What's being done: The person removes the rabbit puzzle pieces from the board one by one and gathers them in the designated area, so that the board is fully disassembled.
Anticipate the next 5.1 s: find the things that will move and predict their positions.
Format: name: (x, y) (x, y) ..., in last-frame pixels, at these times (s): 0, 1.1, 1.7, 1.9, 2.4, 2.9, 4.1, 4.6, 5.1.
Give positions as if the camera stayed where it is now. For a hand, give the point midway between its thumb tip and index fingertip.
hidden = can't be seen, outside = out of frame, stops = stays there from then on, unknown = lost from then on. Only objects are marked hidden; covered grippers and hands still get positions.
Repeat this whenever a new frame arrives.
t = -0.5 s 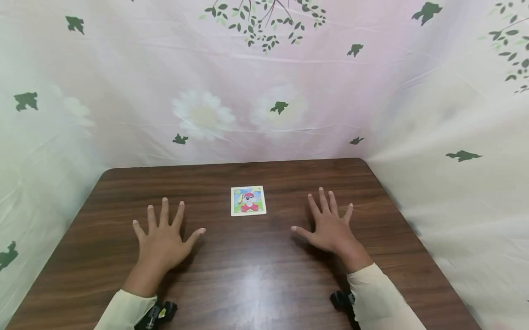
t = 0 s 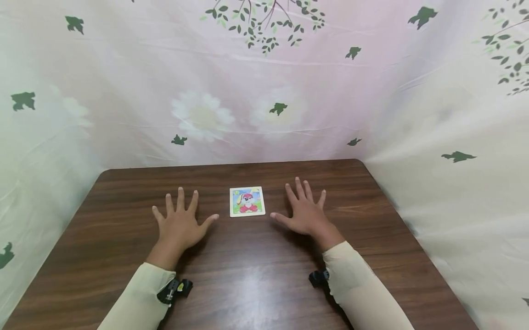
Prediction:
left hand: (207, 203) (232, 197) unknown
right hand: (284, 199) (244, 188) (237, 194) (237, 195) (236, 196) (237, 197) (238, 194) (240, 193) (243, 189)

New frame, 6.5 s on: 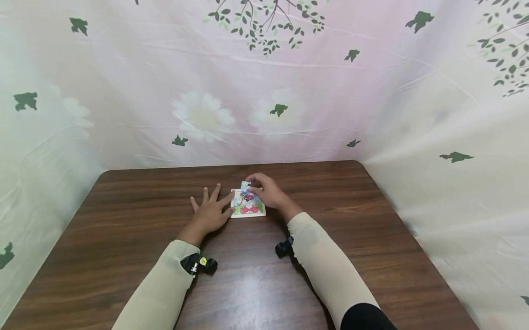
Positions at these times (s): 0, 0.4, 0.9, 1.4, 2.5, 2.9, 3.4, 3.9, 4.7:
light blue and green corner puzzle piece: (246, 185) (251, 185) (261, 183) (272, 184) (271, 190) (273, 190) (270, 192) stops
right hand: (249, 186) (255, 185) (266, 183) (278, 184) (276, 189) stops

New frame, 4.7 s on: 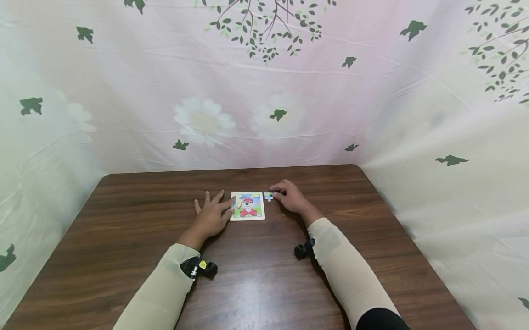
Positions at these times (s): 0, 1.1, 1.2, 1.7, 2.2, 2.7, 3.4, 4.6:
left hand: (237, 205) (262, 222) stops
right hand: (275, 193) (258, 190) (254, 191) (247, 196) (246, 199) stops

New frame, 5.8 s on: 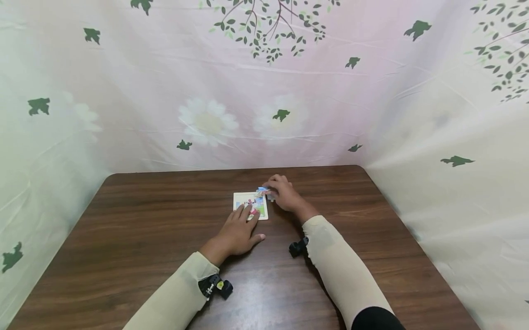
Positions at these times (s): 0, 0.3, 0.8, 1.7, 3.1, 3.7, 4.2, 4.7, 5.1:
blue and red edge puzzle piece: (263, 192) (272, 191) (279, 192) stops
right hand: (268, 190) (277, 191) (285, 192) (288, 194) (287, 192) (271, 193) (261, 196) stops

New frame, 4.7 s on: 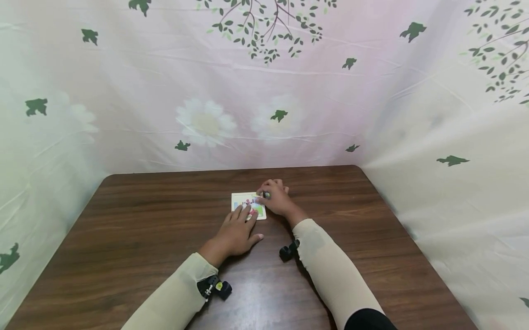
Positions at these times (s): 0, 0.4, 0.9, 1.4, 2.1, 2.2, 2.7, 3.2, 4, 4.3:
blue and yellow corner puzzle piece: (259, 197) (258, 198) (258, 198) (258, 199) (257, 198) (257, 197) (272, 192) (285, 191) (292, 195) (293, 195)
right hand: (259, 199) (259, 199) (258, 199) (256, 201) (259, 195) (259, 194) (277, 191) (292, 191) (299, 195) (299, 196)

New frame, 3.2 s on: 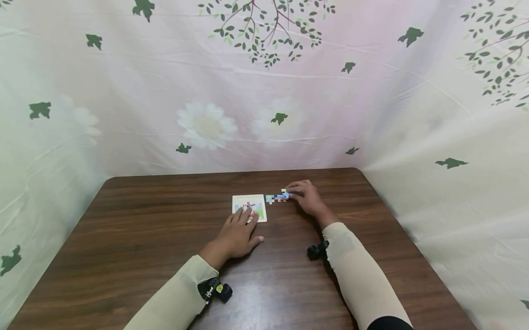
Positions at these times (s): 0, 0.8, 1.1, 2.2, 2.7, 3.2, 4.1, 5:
right hand: (292, 193) (300, 197) (299, 198) (290, 192) (277, 193) (262, 195) (242, 209) (243, 208)

